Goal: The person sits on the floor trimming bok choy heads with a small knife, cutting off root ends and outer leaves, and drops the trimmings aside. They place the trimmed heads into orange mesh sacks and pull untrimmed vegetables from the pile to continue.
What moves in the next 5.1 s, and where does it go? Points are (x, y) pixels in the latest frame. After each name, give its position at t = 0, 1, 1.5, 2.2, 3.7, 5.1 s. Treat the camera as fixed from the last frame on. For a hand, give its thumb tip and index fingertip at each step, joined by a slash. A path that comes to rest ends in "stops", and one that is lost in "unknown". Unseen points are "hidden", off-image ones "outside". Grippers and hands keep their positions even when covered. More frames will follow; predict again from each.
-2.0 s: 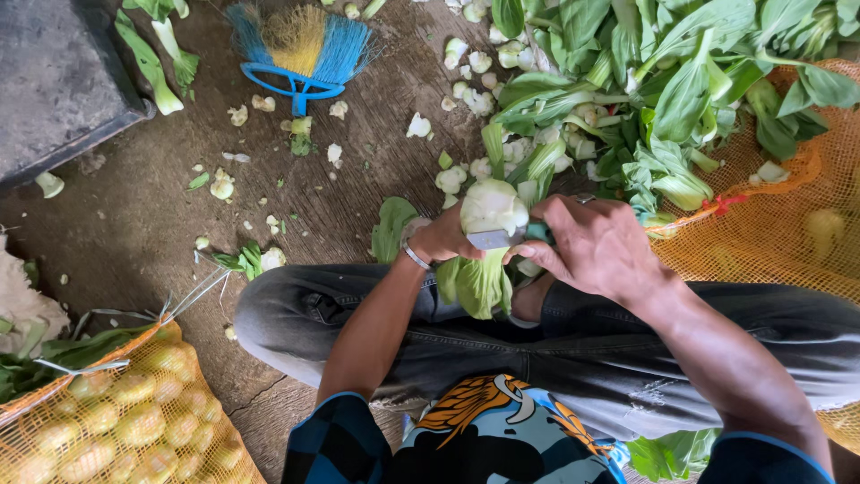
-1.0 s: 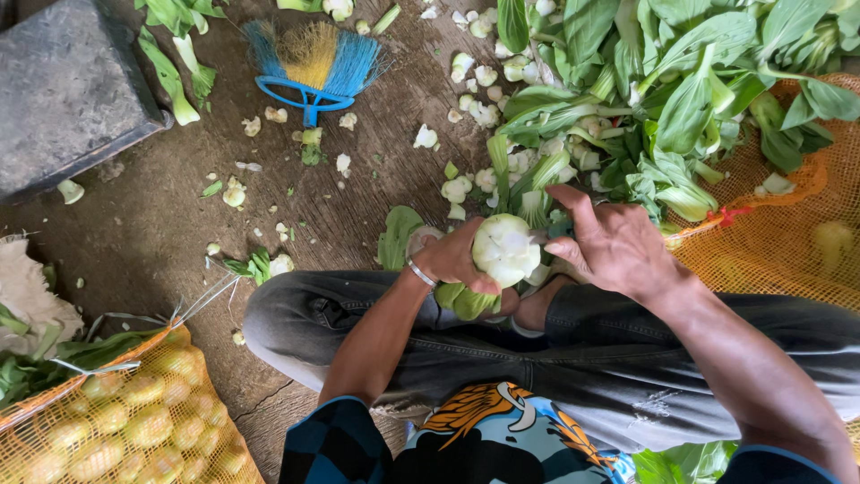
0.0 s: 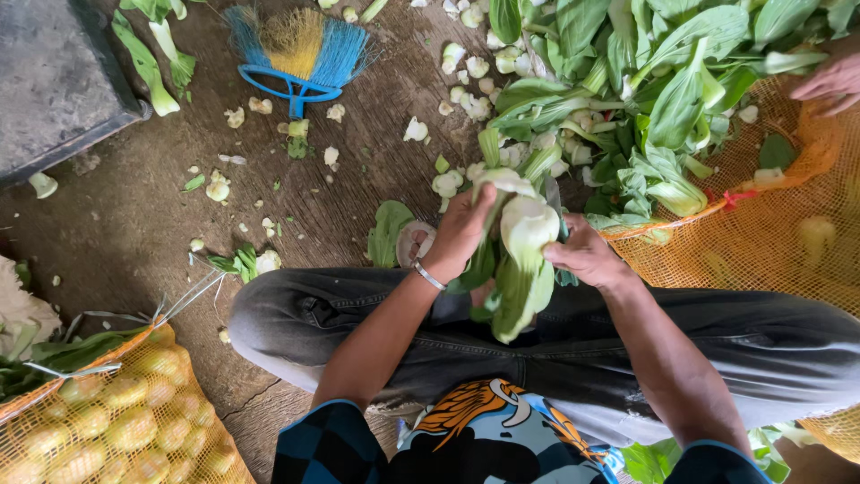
small knife with green handle: (563, 242) hidden hidden outside (583, 169) (543, 226)
bok choy head with wide white base: (521, 249) (501, 244) (527, 245) hidden hidden hidden
bok choy head with green base: hidden hidden hidden hidden (549, 164) (500, 228)
left hand: (487, 192)/(509, 189) (485, 190)/(506, 203) (423, 170)/(446, 183) (383, 155)/(397, 153) (470, 179)/(507, 203) (494, 254)/(515, 199)
right hand: (538, 253)/(531, 224) (494, 258)/(526, 211) (531, 265)/(536, 242) outside (604, 198)/(597, 152) (547, 254)/(550, 229)

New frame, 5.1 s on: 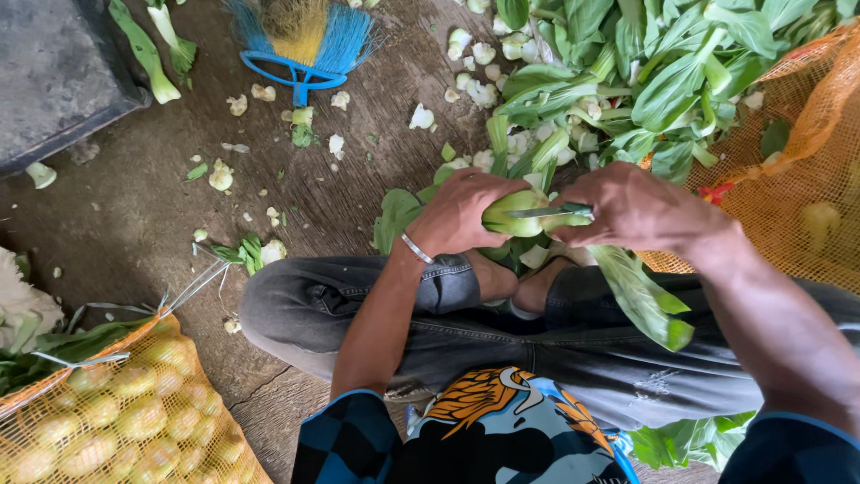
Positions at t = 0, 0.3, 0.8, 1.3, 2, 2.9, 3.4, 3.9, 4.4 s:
small knife with green handle: (554, 212) (597, 160) (520, 225) (524, 242) (574, 220) (666, 162) (700, 141) (561, 183) (534, 223)
bok choy head with green base: (511, 215) (481, 201) (494, 208) (499, 225) (511, 231) hidden hidden hidden hidden
small bok choy head: hidden hidden hidden hidden hidden hidden (673, 141) (512, 172) (481, 173)
outer bok choy leaf: (637, 289) (619, 242) hidden hidden hidden hidden hidden hidden hidden
left hand: (504, 241)/(525, 186) (495, 232)/(502, 168) (510, 249)/(515, 189) (498, 266)/(515, 205) (525, 268)/(531, 220) (444, 202)/(416, 164) (457, 220)/(439, 179) (462, 154)/(509, 162) (508, 192)/(479, 150)
right hand: (558, 241)/(560, 215) (581, 187)/(585, 148) (529, 236)/(558, 197) (535, 253)/(563, 206) (545, 248)/(550, 189) (658, 11)/(686, 4) (658, 159)/(716, 135) (562, 200)/(554, 168) (538, 233)/(553, 213)

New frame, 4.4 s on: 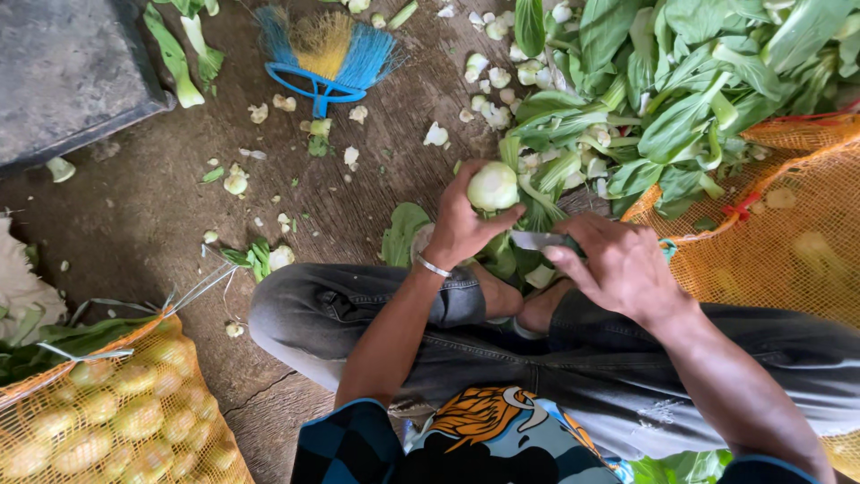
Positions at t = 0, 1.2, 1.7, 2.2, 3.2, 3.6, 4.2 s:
small knife with green handle: (544, 242) hidden (832, 256) outside (697, 410) (708, 273) (668, 269)
small bok choy head: (493, 191) (523, 257) (736, 275) hidden hidden hidden hidden
large open orange mesh sack: (773, 235) (773, 235) (773, 235) (773, 235) (773, 235) (773, 235) (845, 337)
left hand: (519, 211)/(493, 169) (520, 279)/(527, 224) (505, 254)/(496, 190) (508, 263)/(506, 205) (470, 256)/(488, 223) (495, 260)/(508, 227) (565, 238)/(570, 213)
right hand: (549, 252)/(563, 233) (538, 267)/(545, 221) (836, 256)/(858, 232) outside (676, 405)/(689, 414) (699, 285)/(735, 263) (661, 273)/(674, 265)

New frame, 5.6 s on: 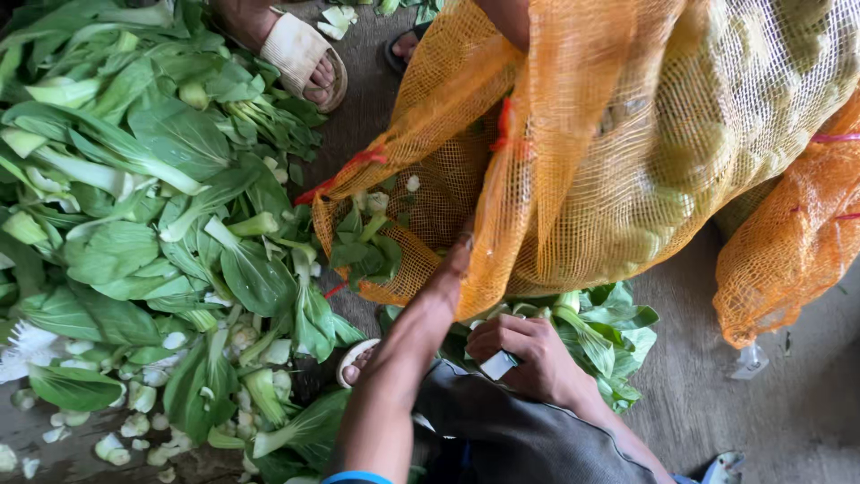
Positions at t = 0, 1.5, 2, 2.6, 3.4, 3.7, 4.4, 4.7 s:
small knife with green handle: (500, 363) (260, 271) outside outside (252, 439) (474, 285) (383, 329) (365, 385)
leafy pale green bok choy head: hidden (266, 313) outside outside outside outside outside outside
large open orange mesh sack: (605, 155) (445, 102) stops
left hand: (515, 226)/(519, 222) (321, 331)/(241, 311) outside outside outside outside outside outside/(253, 463)
right hand: (490, 365)/(479, 350) (290, 322)/(283, 264) outside outside (272, 447)/(275, 436) (442, 289)/(436, 289) (374, 334)/(353, 334) (364, 362)/(339, 365)

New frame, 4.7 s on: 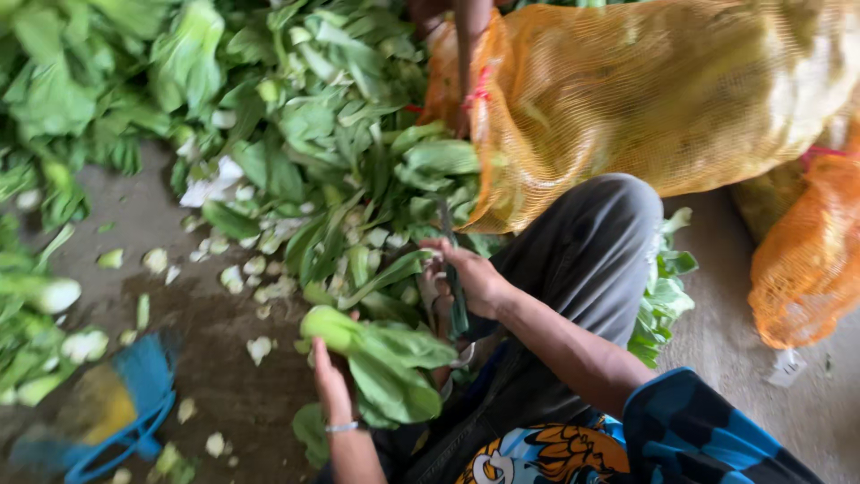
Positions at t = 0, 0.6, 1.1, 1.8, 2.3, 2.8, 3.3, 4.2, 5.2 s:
small knife with green handle: (450, 255) (442, 295) (436, 267) (369, 330) (550, 253) (691, 193) (424, 315) (382, 356) (389, 351)
leafy pale green bok choy head: (374, 356) (365, 345) (385, 359) (384, 383) (347, 398) (355, 398) (386, 328) (381, 346) (379, 376)
left hand: (312, 338)/(336, 316) (327, 343)/(328, 324) (345, 371)/(353, 309) (383, 379)/(377, 349) (331, 361)/(328, 334) (301, 344)/(287, 330) (397, 338)/(369, 305) (410, 362)/(386, 327) (313, 368)/(339, 336)
right hand: (457, 231)/(433, 237) (433, 275)/(418, 280) (420, 300)/(409, 284) (384, 357)/(375, 327) (527, 263)/(528, 225) (694, 155)/(688, 155) (443, 316)/(442, 280) (403, 355)/(398, 322) (404, 405)/(405, 354)

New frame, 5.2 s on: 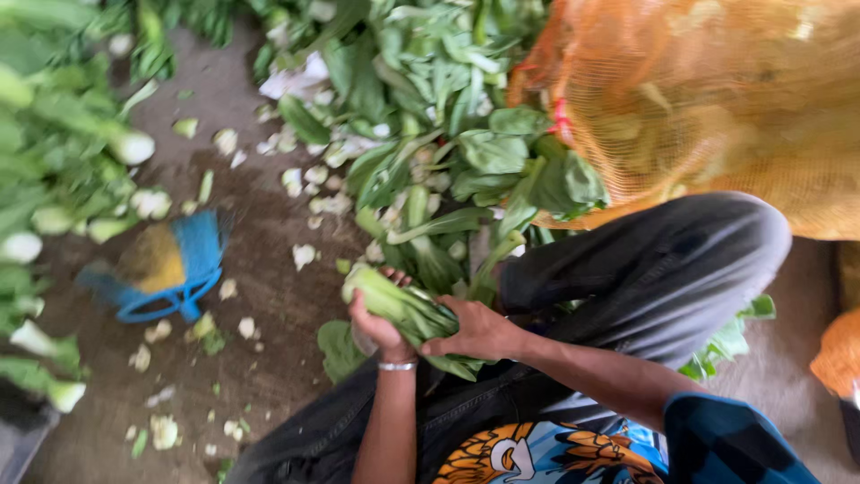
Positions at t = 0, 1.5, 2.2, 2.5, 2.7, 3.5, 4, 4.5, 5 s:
small knife with green handle: (427, 298) hidden (641, 239) (608, 231) (588, 216) (661, 222) (677, 261) (693, 274) (654, 225)
left hand: (351, 291)/(381, 268) (360, 270)/(360, 264) (491, 283)/(494, 251) (498, 315)/(501, 276) (489, 317)/(493, 283) (449, 304)/(447, 281) (453, 289)/(452, 270) (465, 274)/(464, 258) (468, 265)/(467, 254)

